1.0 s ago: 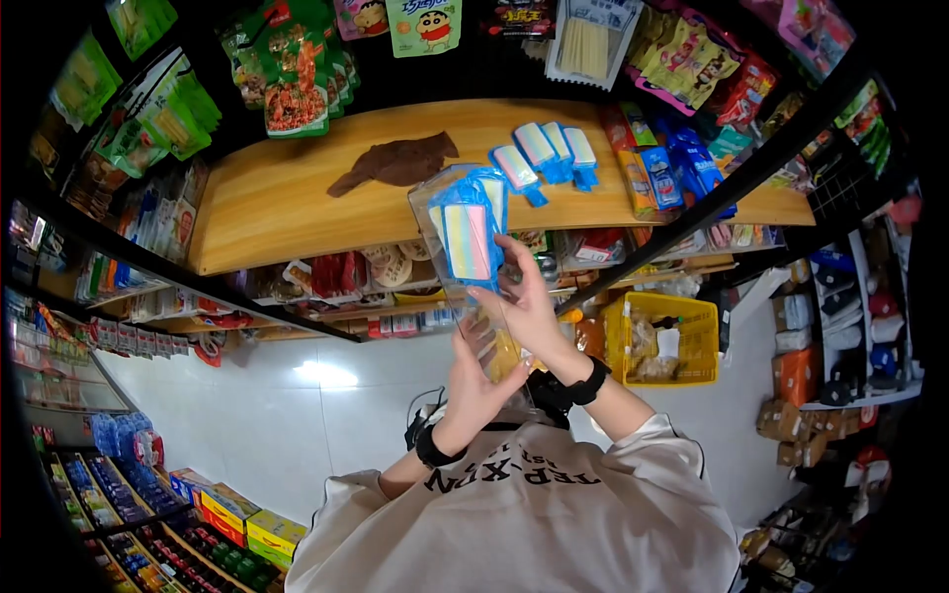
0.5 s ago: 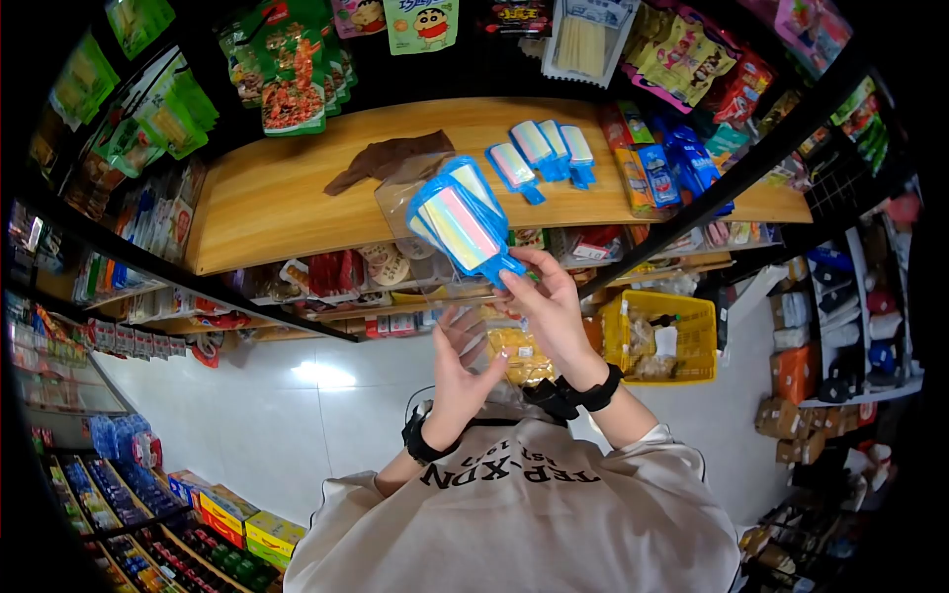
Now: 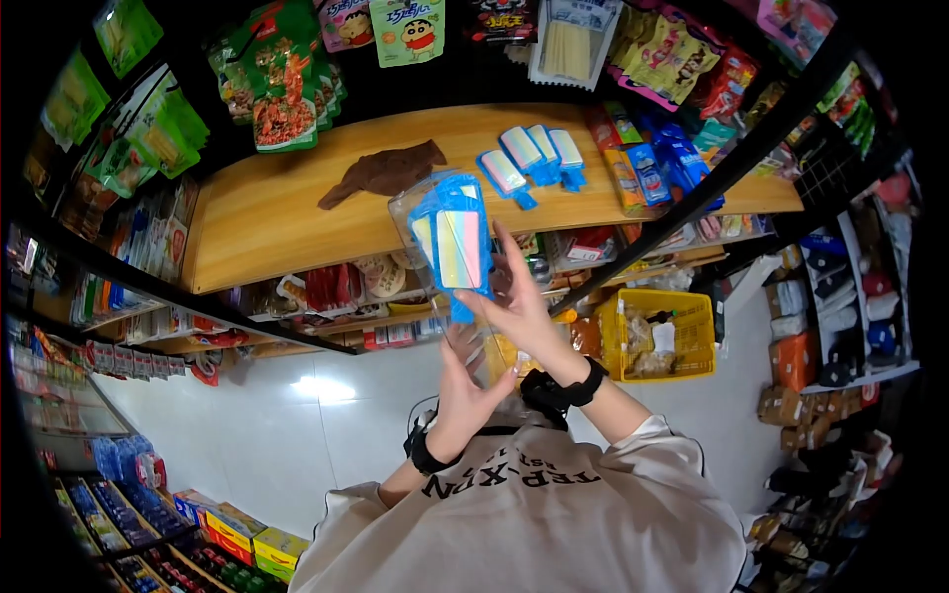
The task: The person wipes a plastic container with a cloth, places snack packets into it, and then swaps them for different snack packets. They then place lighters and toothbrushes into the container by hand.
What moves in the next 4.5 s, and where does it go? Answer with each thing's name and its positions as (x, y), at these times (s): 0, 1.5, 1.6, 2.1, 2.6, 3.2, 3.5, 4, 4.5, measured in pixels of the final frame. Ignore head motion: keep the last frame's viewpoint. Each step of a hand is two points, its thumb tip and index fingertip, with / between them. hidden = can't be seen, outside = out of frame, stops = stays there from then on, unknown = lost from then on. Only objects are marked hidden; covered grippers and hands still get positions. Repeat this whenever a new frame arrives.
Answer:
clear plastic container: (457, 285) (408, 217) (401, 210) (366, 260) (342, 298) (324, 323) (324, 343) (352, 363) (361, 375)
bunch of blue marshmallow snack packets: (452, 237) (486, 157) (491, 145) (460, 139) (453, 144) (455, 158) stops
brown cloth: (389, 170) (389, 170) (389, 170) (389, 170) (389, 170) (389, 170) (360, 180) (403, 127) (447, 100)
left hand: (514, 366)/(458, 321) (438, 256)/(410, 239) (429, 255)/(406, 240) (388, 305)/(374, 291) (355, 340)/(349, 322) (338, 362)/(330, 338) (347, 387)/(332, 363) (374, 400)/(360, 379) (385, 411)/(368, 389)
right hand: (463, 299)/(489, 227) (519, 199)/(506, 185) (525, 186)/(514, 173) (477, 154)/(496, 138) (477, 157)/(496, 136) (408, 197)/(398, 154) (380, 183)/(364, 168) (424, 107)/(417, 92) (482, 87)/(462, 78)

